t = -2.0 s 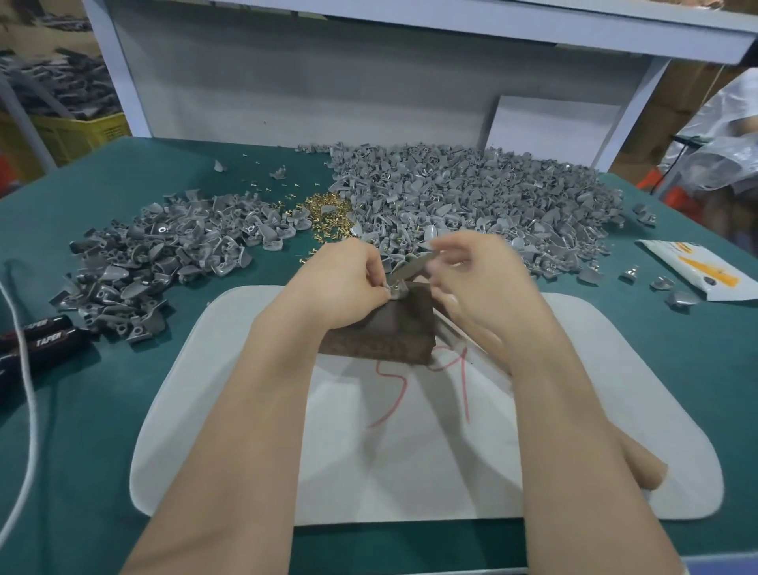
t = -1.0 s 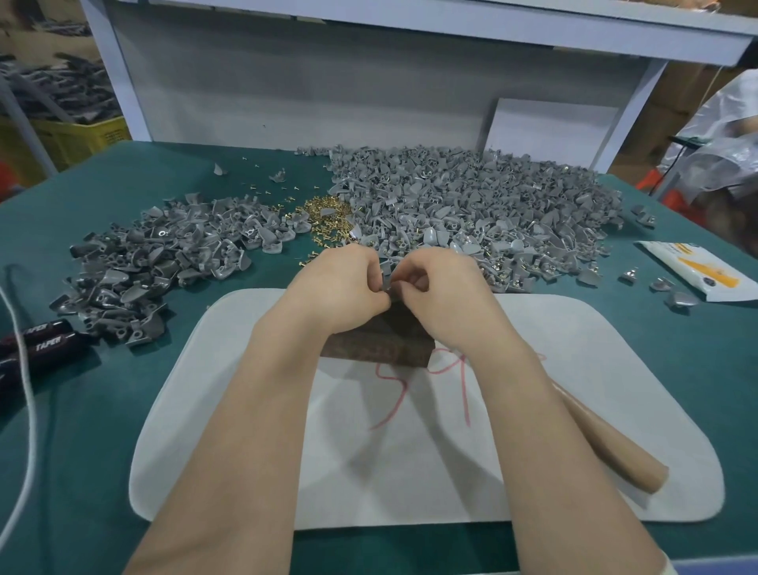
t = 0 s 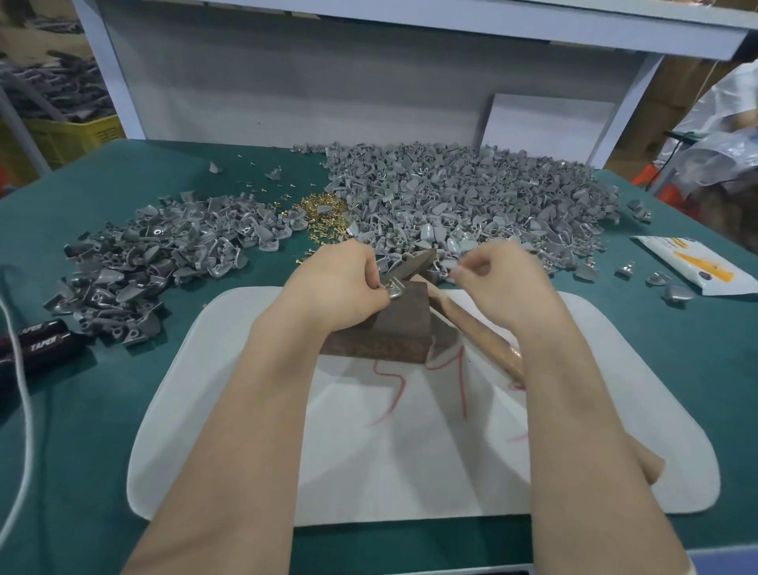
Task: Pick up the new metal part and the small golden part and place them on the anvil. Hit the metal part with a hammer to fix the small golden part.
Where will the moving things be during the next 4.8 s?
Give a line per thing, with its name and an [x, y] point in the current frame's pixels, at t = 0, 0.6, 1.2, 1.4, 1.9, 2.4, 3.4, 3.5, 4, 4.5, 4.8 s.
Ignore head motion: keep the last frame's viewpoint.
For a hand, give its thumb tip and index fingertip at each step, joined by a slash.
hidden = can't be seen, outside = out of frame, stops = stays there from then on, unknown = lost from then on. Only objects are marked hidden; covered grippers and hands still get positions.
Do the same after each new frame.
wooden-handled hammer: [500, 351] [523, 322] [536, 299] [535, 300] [526, 303] [477, 326] stops
small grey metal part: [393, 288] [390, 288] [376, 281] [374, 283] [375, 281] [384, 285] stops
left hand: [384, 289]/[378, 290] [389, 287]/[379, 289] [375, 286]/[358, 284] [372, 285]/[354, 285] [370, 286]/[355, 290] [386, 288]/[375, 294] stops
right hand: [452, 269]/[458, 281] [454, 275]/[463, 274] [430, 258]/[411, 220] [427, 260]/[408, 223] [439, 248]/[427, 206] [385, 281]/[380, 273] [394, 271]/[381, 249] [394, 272]/[379, 249] [388, 273]/[379, 255] [420, 272]/[393, 264] [398, 274]/[376, 266]

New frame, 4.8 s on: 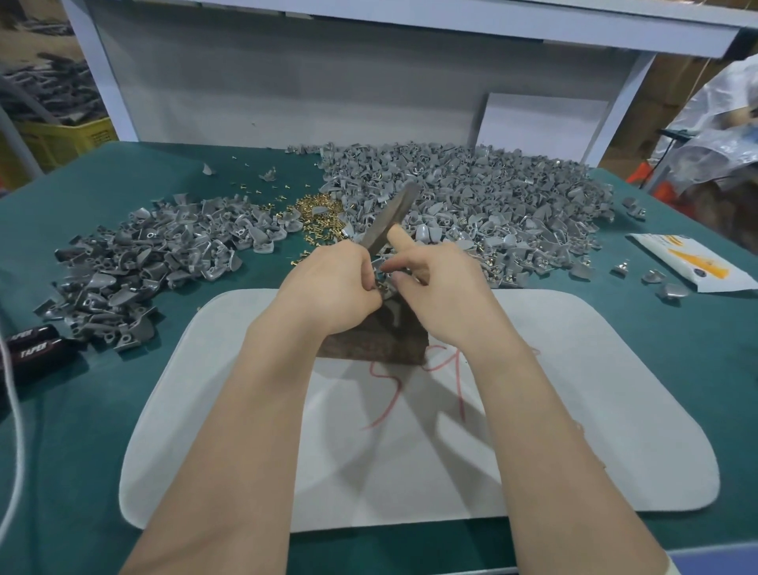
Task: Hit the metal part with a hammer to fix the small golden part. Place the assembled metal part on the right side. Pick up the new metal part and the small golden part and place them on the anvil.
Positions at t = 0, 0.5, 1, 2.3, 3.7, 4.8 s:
wooden-handled hammer: [476, 332] [496, 347] [489, 352] [489, 352] [502, 346] [534, 309]
left hand: [379, 291]/[372, 292] [385, 292]/[376, 291] [382, 288]/[381, 286] [385, 288]/[378, 289] [387, 291]/[378, 291] [368, 282]/[353, 274]
right hand: [393, 275]/[372, 267] [417, 268]/[431, 272] [417, 263]/[400, 265] [386, 281]/[388, 282] [440, 303]/[444, 306] [429, 268]/[405, 233]

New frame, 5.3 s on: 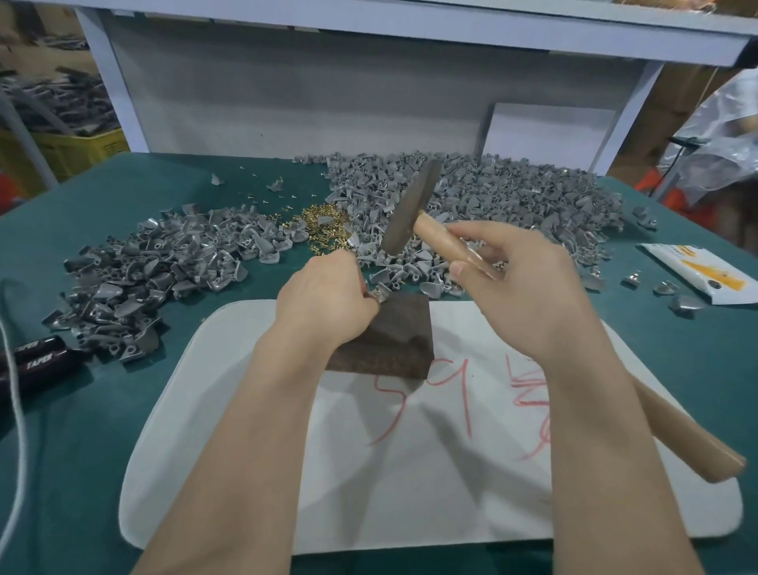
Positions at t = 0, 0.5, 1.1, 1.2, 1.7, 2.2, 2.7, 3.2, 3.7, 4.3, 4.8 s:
wooden-handled hammer: [539, 320] [524, 363] [518, 373] [518, 373] [518, 373] [518, 373] [518, 373] [503, 368] [512, 316] [473, 332] [464, 336]
left hand: [368, 295]/[359, 288] [377, 293]/[370, 296] [386, 298]/[381, 299] [387, 300]/[381, 300] [384, 298]/[381, 298] [384, 298]/[380, 297] [385, 297]/[385, 298] [386, 300]/[381, 302] [375, 298]/[364, 305] [394, 300]/[383, 303] [382, 302]/[386, 304]
right hand: [454, 259]/[437, 220] [430, 274]/[448, 296] [395, 292]/[387, 290] [393, 289]/[387, 288] [398, 286]/[394, 291] [395, 283]/[392, 287] [395, 281]/[390, 286] [427, 297]/[458, 339] [447, 260]/[428, 211] [390, 289]/[378, 266] [396, 284]/[391, 283]

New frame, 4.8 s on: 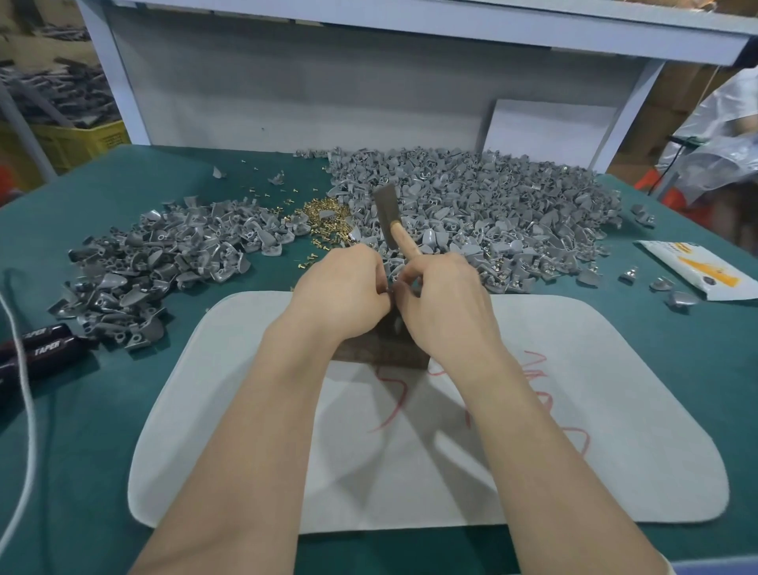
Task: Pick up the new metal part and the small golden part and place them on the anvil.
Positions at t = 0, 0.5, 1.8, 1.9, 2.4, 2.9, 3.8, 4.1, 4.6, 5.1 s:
wooden-handled hammer: [464, 326] [464, 327] [467, 328] [466, 328] [475, 328] [478, 329] [527, 328] [534, 316] [491, 328] [476, 336]
left hand: [384, 293]/[387, 295] [379, 295]/[387, 294] [392, 292]/[385, 296] [395, 292]/[385, 296] [390, 291]/[383, 293] [395, 289]/[385, 295] [376, 284]/[364, 278] [371, 280]/[361, 275] [389, 290]/[386, 294] [390, 291]/[388, 292]
right hand: [398, 276]/[392, 275] [395, 278]/[384, 242] [399, 279]/[391, 258] [397, 279]/[389, 258] [406, 278]/[377, 223] [403, 282]/[380, 256] [435, 279]/[404, 239] [449, 257]/[421, 208] [410, 285]/[399, 276] [393, 281]/[387, 280]

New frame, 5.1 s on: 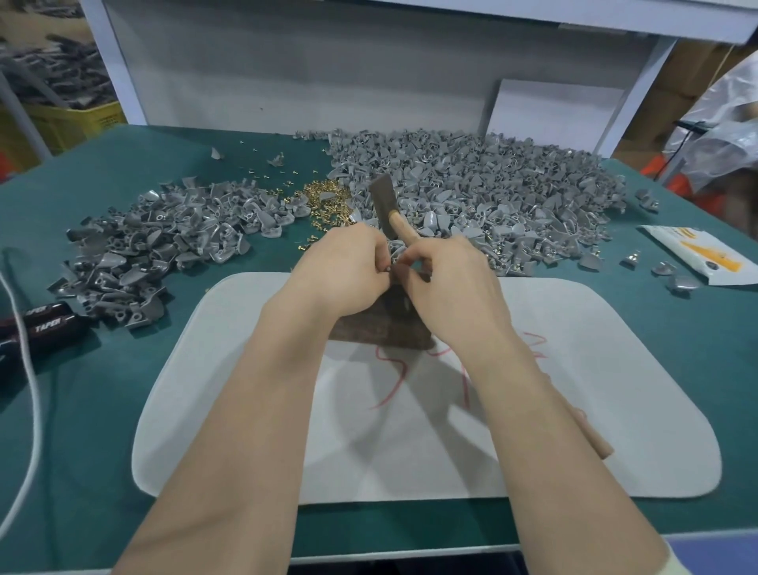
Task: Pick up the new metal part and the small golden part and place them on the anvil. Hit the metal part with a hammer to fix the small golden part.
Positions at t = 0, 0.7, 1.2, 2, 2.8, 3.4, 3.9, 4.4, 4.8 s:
wooden-handled hammer: [476, 315] [474, 316] [477, 315] [476, 315] [477, 315] [527, 314] [522, 319] [508, 333] [547, 374]
left hand: [391, 272]/[389, 273] [383, 272]/[389, 273] [385, 273]/[390, 274] [383, 273]/[390, 274] [390, 273]/[390, 272] [387, 276]/[365, 280] [383, 270]/[379, 268] [390, 274]/[388, 273] [392, 276]/[388, 275]
right hand: [394, 262]/[388, 260] [401, 261]/[392, 250] [398, 264]/[393, 263] [402, 257]/[394, 244] [400, 258]/[394, 245] [451, 245]/[440, 209] [453, 252]/[430, 215] [418, 238]/[425, 260] [440, 252]/[427, 248]

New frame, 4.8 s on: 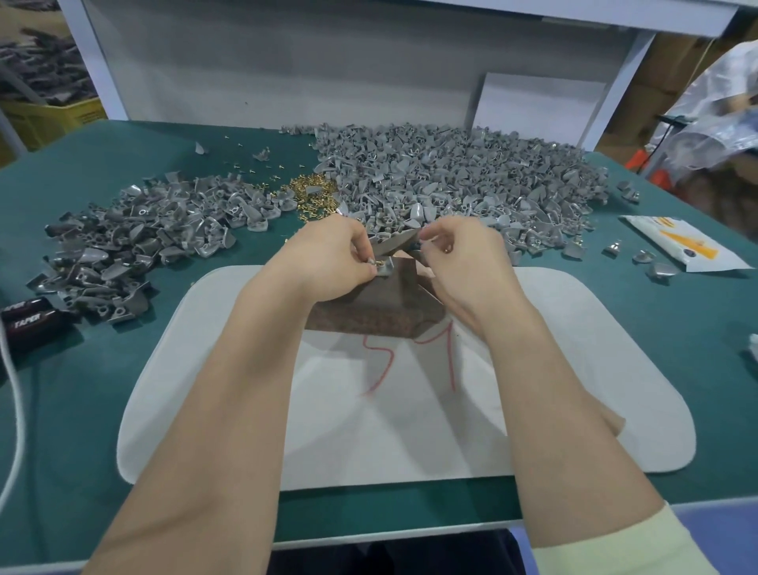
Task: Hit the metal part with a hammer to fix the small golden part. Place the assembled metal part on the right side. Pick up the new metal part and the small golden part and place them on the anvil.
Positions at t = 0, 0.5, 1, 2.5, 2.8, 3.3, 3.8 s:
right hand: [426, 242]/[413, 238] [377, 258]/[371, 255] [402, 234]/[397, 222] [383, 259]/[381, 260] stops

